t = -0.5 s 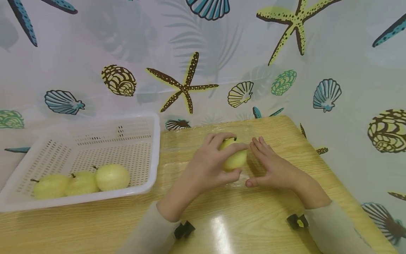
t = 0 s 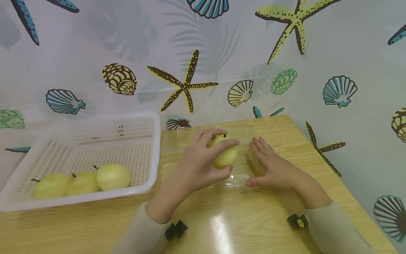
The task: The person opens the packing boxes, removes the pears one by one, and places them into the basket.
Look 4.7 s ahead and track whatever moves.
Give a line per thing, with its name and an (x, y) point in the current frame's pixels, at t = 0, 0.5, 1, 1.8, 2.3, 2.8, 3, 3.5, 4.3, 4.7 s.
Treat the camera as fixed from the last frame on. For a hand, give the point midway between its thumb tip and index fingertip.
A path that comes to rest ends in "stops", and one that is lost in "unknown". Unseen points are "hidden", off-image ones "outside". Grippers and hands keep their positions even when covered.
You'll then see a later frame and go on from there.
yellow pear: (224, 151) (201, 153) (166, 150) (130, 147) (132, 158) (137, 164) (138, 165) (138, 167) (140, 164) (140, 163)
left hand: (234, 153) (213, 155) (181, 150) (144, 145) (149, 152) (151, 159) stops

